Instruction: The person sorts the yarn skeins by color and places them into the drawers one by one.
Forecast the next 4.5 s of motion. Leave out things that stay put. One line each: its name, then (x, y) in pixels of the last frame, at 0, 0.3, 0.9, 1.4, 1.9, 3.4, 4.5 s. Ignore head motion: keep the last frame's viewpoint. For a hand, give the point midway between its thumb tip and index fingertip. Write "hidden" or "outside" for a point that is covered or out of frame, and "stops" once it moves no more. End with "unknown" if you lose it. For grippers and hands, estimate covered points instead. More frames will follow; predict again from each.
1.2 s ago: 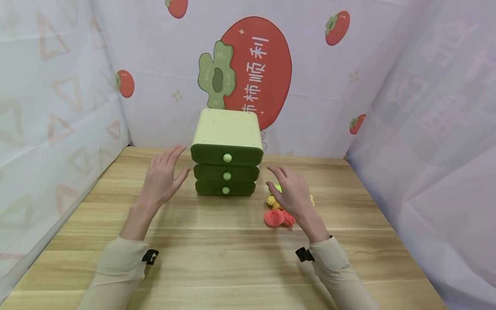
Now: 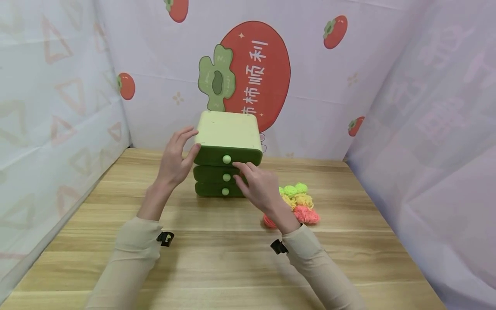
dark green drawer with round knob: (226, 157) (226, 157) (227, 156) (227, 156) (227, 157) (227, 173) (226, 179)
right hand: (233, 171) (230, 166) (227, 160) (226, 159) (226, 161) (226, 183) (225, 192)

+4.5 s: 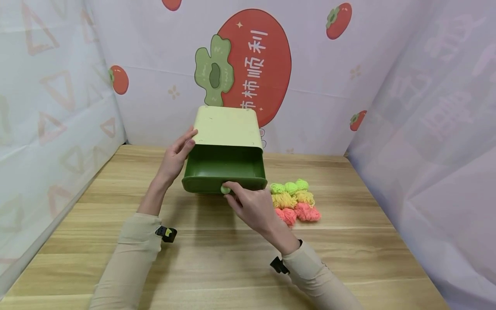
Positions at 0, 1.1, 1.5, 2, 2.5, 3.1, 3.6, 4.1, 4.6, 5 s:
right hand: (224, 192) (267, 174) (279, 169) (275, 175) (276, 179) (277, 186) (279, 190) (282, 188) (282, 185) (282, 183)

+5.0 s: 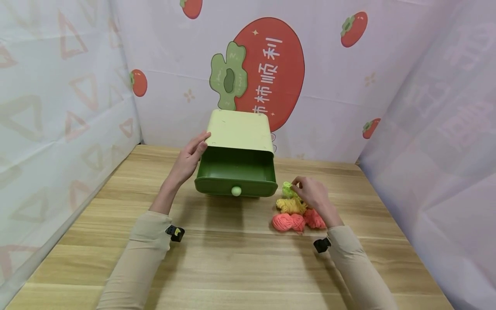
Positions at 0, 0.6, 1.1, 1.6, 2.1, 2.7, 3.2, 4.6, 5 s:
neon green yarn skein: (288, 189) (288, 180) (285, 169) (277, 160) (255, 157) (234, 161) (225, 164) (230, 175) (230, 175)
right hand: (292, 188) (292, 181) (292, 168) (285, 160) (261, 156) (238, 159) (227, 162) (259, 156) (271, 153)

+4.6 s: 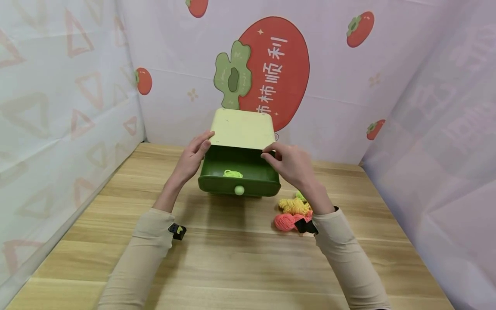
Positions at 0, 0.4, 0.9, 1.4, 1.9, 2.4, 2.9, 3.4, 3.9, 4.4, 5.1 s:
neon green yarn skein: (302, 195) (302, 195) (302, 195) (302, 195) (302, 195) (302, 195) (305, 193) (304, 195) (305, 192) (304, 185) (299, 177)
right hand: (263, 156) (275, 153) (288, 158) (297, 169) (302, 179) (302, 186) (304, 194) (306, 195) (308, 191) (305, 184) (301, 177)

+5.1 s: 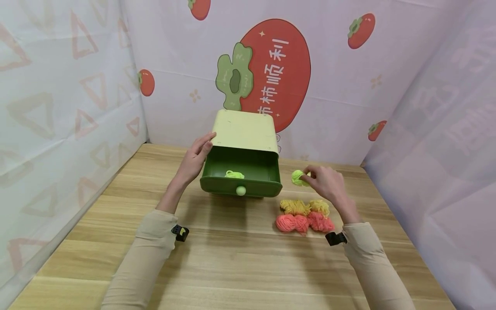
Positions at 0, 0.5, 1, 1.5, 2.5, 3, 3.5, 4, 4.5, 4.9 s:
dark green drawer with round knob: (242, 180) (242, 180) (242, 180) (242, 180) (242, 180) (242, 180) (241, 181) (240, 179) (241, 174) (242, 169)
neon green yarn skein: (301, 177) (293, 168) (283, 157) (263, 158) (245, 168) stops
right hand: (302, 177) (297, 168) (287, 157) (267, 158) (254, 165) (246, 180) (236, 195) (236, 193) (237, 186) (239, 177)

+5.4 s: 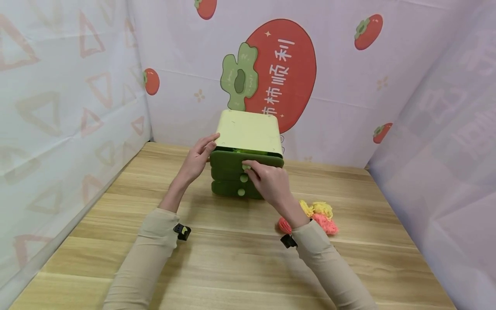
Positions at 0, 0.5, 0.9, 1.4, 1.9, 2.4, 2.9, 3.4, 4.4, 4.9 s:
dark green drawer with round knob: (243, 177) (243, 177) (243, 177) (243, 177) (243, 174) (244, 176) (245, 180) (244, 186) (242, 192) (243, 193)
right hand: (243, 168) (244, 163) (244, 161) (243, 173) (244, 180) (243, 180) (243, 187) (241, 197) (239, 206) (240, 208)

